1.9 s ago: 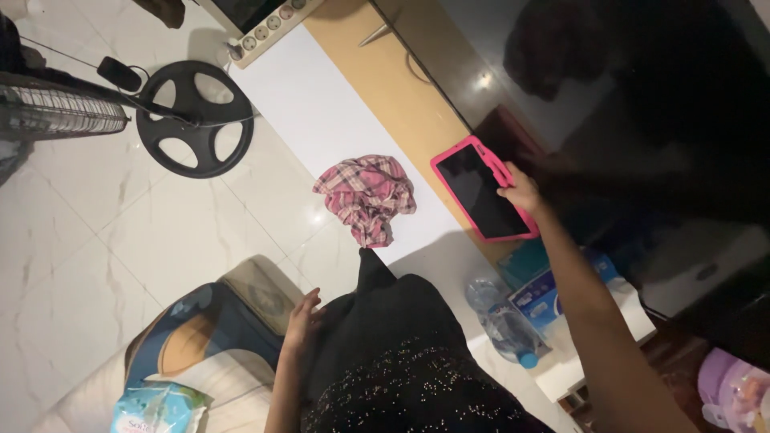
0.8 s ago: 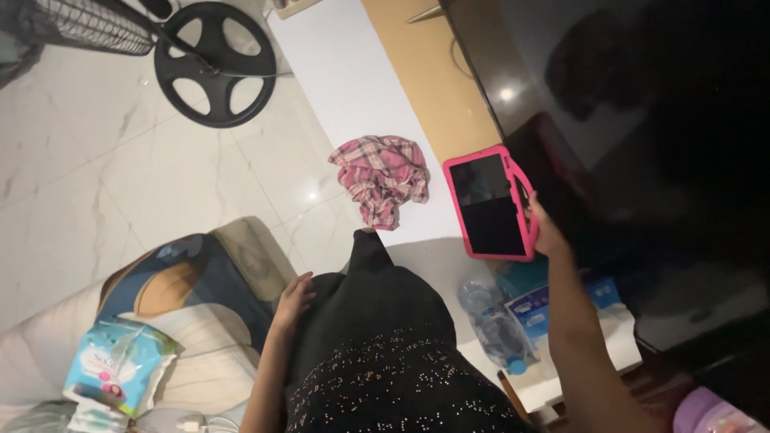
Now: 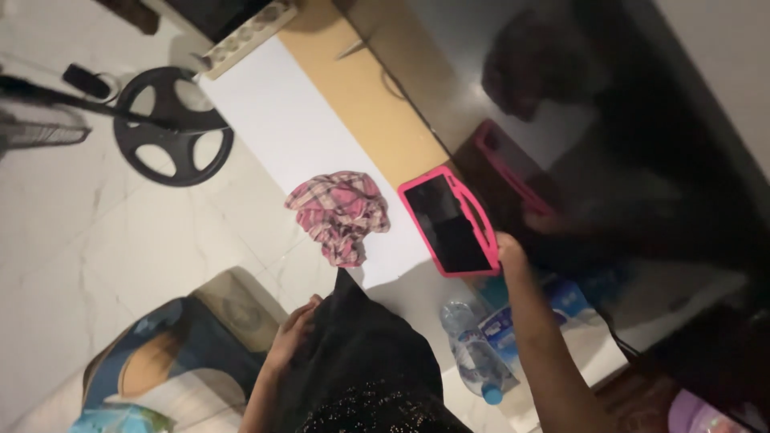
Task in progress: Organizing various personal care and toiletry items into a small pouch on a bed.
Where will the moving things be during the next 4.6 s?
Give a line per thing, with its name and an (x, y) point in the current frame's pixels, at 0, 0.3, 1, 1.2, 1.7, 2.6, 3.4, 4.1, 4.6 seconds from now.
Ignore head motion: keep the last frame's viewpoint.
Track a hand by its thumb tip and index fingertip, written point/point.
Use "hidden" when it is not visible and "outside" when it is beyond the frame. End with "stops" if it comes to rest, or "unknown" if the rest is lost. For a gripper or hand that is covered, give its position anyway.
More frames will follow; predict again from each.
left hand: (308, 309)/(315, 301) (333, 294)/(339, 283) (323, 304)/(328, 296) (324, 304)/(328, 296) (328, 292)/(332, 284) (315, 303)/(322, 295) outside/(245, 419) outside outside
right hand: (478, 224)/(472, 227) (487, 230)/(478, 232) (486, 232)/(479, 220) (481, 223)/(477, 215) (473, 225)/(477, 204) (486, 215)/(495, 193) (253, 403)/(237, 397) outside outside

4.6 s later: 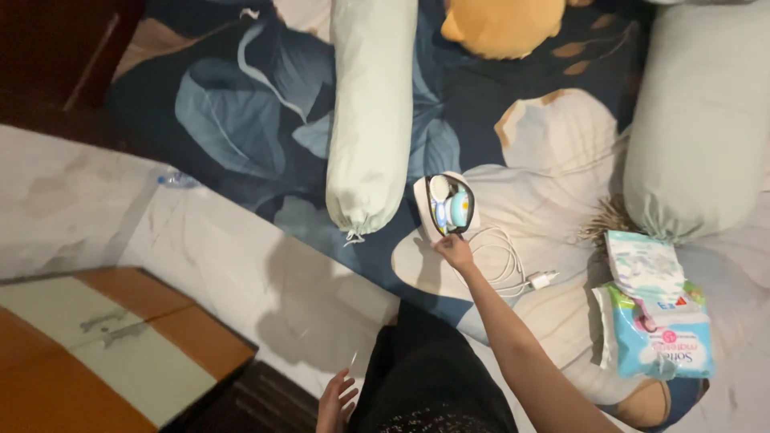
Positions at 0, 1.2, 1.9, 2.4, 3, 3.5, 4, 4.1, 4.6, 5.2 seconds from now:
cream zippered pouch: (444, 207) (440, 198) (431, 209) (433, 221) (435, 218) (432, 215) (434, 207) (435, 205) (438, 204) (432, 210)
white and blue hairbrush: (440, 198) (486, 215) (480, 187) stops
yellow-labelled oil bottle: hidden (430, 199) (421, 208) (418, 212) (420, 210) (476, 203) (503, 181) stops
white and blue comb: hidden (427, 195) (427, 195) (427, 195) (427, 195) (427, 195) (427, 195) (427, 195) (431, 201) (420, 214)
turquoise heart-shaped bottle: (460, 207) (460, 207) (460, 207) (460, 207) (460, 207) (460, 207) (460, 207) (460, 207) (448, 196) (443, 210)
left hand: (340, 367)/(347, 367) (422, 185)/(420, 163) (405, 212)/(401, 188) (398, 214)/(404, 196) (401, 211)/(405, 201) (399, 205)/(403, 199) (409, 203)/(409, 186) (415, 203)/(420, 188) (421, 208)/(430, 192) (412, 219)/(413, 213)
right hand: (433, 244)/(441, 241) (482, 244)/(490, 243) (413, 213)/(424, 199) (411, 223)/(424, 206) (416, 221)/(423, 202) (475, 204)/(492, 204) (490, 208)/(487, 209) (461, 213)/(463, 209) (437, 214)/(447, 181) (437, 223)/(440, 196)

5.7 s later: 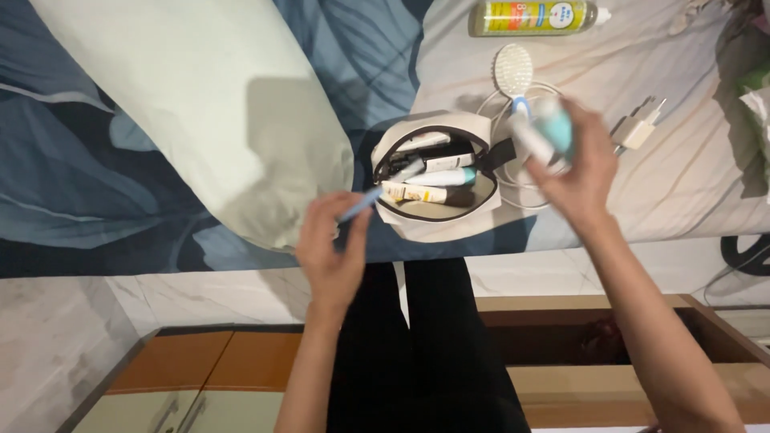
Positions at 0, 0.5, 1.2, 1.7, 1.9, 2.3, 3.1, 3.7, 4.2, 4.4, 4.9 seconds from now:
cream zippered pouch: (436, 174) (436, 174) (444, 152) (469, 127) (479, 124) (484, 115) (500, 132) (465, 190) (419, 222) (421, 222) (433, 223)
white and blue comb: (379, 191) (381, 69) stops
turquoise heart-shaped bottle: (553, 127) (551, 100) (573, 89) stops
round white container: (531, 142) (524, 126) (541, 136) stops
left hand: (365, 210)/(356, 202) (372, 127)/(354, 104) (369, 168)/(383, 173) (385, 149)/(406, 166) (393, 149)/(407, 159) (394, 137)/(402, 170) (432, 152)/(428, 154) (365, 215)/(371, 210) (405, 232)/(360, 202) (396, 235)/(350, 204) (400, 185)/(407, 162)
right hand: (526, 159)/(554, 110) (510, 145)/(544, 85) (469, 183)/(491, 139) (532, 137)/(514, 137) (551, 127)/(526, 139) (538, 143)/(532, 126) (537, 149)/(537, 123) (470, 249)/(502, 202) (445, 293)/(433, 266) (443, 285)/(442, 259) (416, 249)/(413, 215)

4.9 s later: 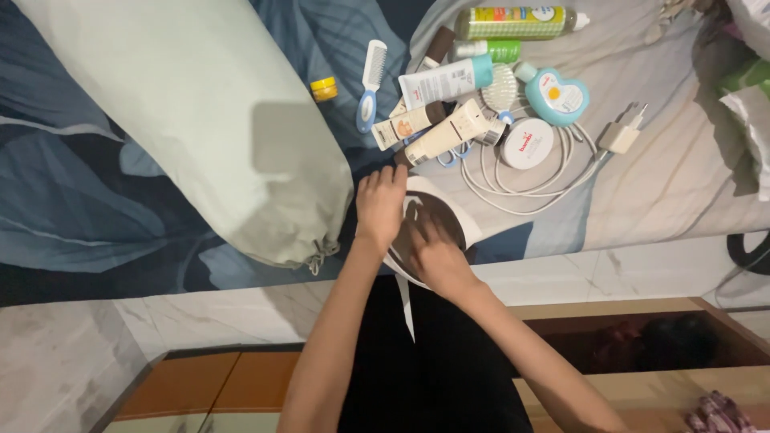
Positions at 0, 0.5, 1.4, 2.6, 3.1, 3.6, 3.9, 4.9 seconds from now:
cream zippered pouch: (427, 229) (423, 223) (419, 227) (442, 294) (482, 279) (437, 235) (424, 201) (427, 199)
large cream tube with brown cap: (444, 135) (444, 135) (489, 209) (537, 69) (537, 69) (537, 69) (537, 69) (421, 201)
left hand: (395, 194)/(400, 171) (379, 196)/(381, 169) (393, 247)/(359, 227) (403, 250)/(395, 242) (447, 298)/(454, 270) (432, 299)/(446, 281) (410, 255)/(417, 240) (400, 230)/(370, 203)
right hand: (413, 255)/(409, 222) (438, 243)/(422, 230) (494, 229)/(510, 189) (482, 268)/(475, 242) (527, 258)/(524, 241) (574, 205)/(550, 182) (538, 141)/(530, 119) (461, 228)/(446, 201)

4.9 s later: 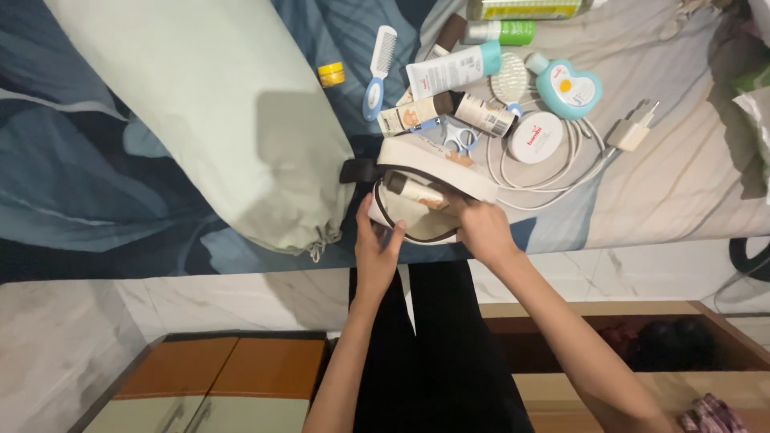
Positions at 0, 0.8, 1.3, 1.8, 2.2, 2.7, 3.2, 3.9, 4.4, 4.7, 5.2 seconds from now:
small cream tube with brown cap: (414, 115) (414, 115) (414, 115) (414, 115) (414, 115) (414, 115) (405, 121) (434, 208) (430, 191) stops
slim cream tube with brown cap: (442, 48) (442, 48) (442, 48) (442, 48) (442, 48) (442, 48) (442, 48) (442, 48) (442, 48) (430, 69) (452, 41)
dark bottle with white label: (484, 114) (484, 114) (484, 114) (478, 112) (468, 219) (417, 173) (421, 179) (421, 179) hidden hidden hidden
left hand: (401, 223)/(372, 194) (385, 199)/(366, 157) (388, 186)/(370, 153) (452, 223)/(439, 214) (390, 211)/(389, 190) (382, 203)/(382, 168) (388, 204)/(380, 168) (404, 225)/(381, 185) (409, 223)/(403, 193) (408, 226)/(396, 196) (410, 223)/(402, 188)
right hand: (463, 224)/(448, 196) (422, 202)/(414, 179) (425, 222)/(408, 191) (480, 137)/(490, 100) (474, 229)/(486, 194) (442, 189)/(437, 170) (427, 126)/(425, 102) (448, 224)/(454, 202) (433, 221)/(430, 191) (460, 84)/(434, 62) (484, 67)/(488, 48)

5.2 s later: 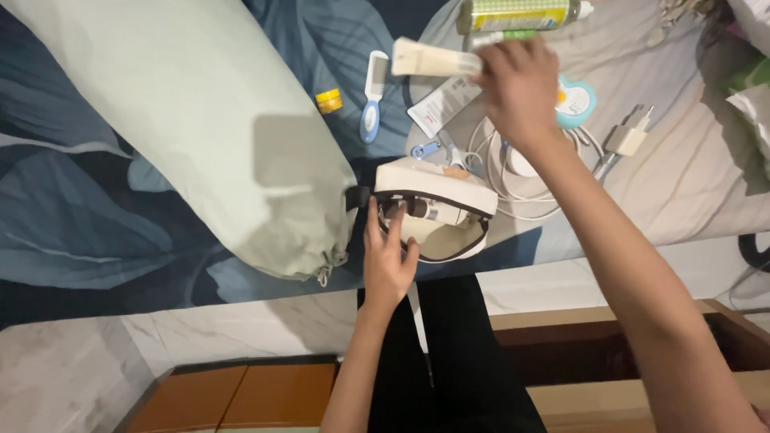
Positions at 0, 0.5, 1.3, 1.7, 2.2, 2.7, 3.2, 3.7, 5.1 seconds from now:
slim cream tube with brown cap: (443, 61) (420, 228) (420, 228) (426, 224) stops
white tube with turquoise cap: (445, 103) (445, 103) (445, 103) (445, 103) (450, 105) (480, 117) (427, 218) (443, 212) (443, 212)
white charger with cable: (582, 166) (582, 166) (582, 166) (582, 166) (582, 166) (582, 166) (582, 166) (582, 166) (566, 163)
left hand: (413, 241)/(402, 207) (408, 249)/(384, 219) (406, 245)/(385, 216) (406, 242)/(385, 213) (388, 218)/(381, 196) (389, 229)/(389, 213) (401, 237)/(393, 205) (416, 233)/(408, 203) (380, 119)/(359, 109)
right hand: (476, 84)/(478, 67) (443, 247)/(438, 225) (448, 226)/(438, 209) (459, 218)/(444, 196) (482, 119)/(462, 94) (472, 155)/(492, 120) (448, 244)/(437, 200) (509, 175)/(518, 151) (541, 188)/(572, 159)

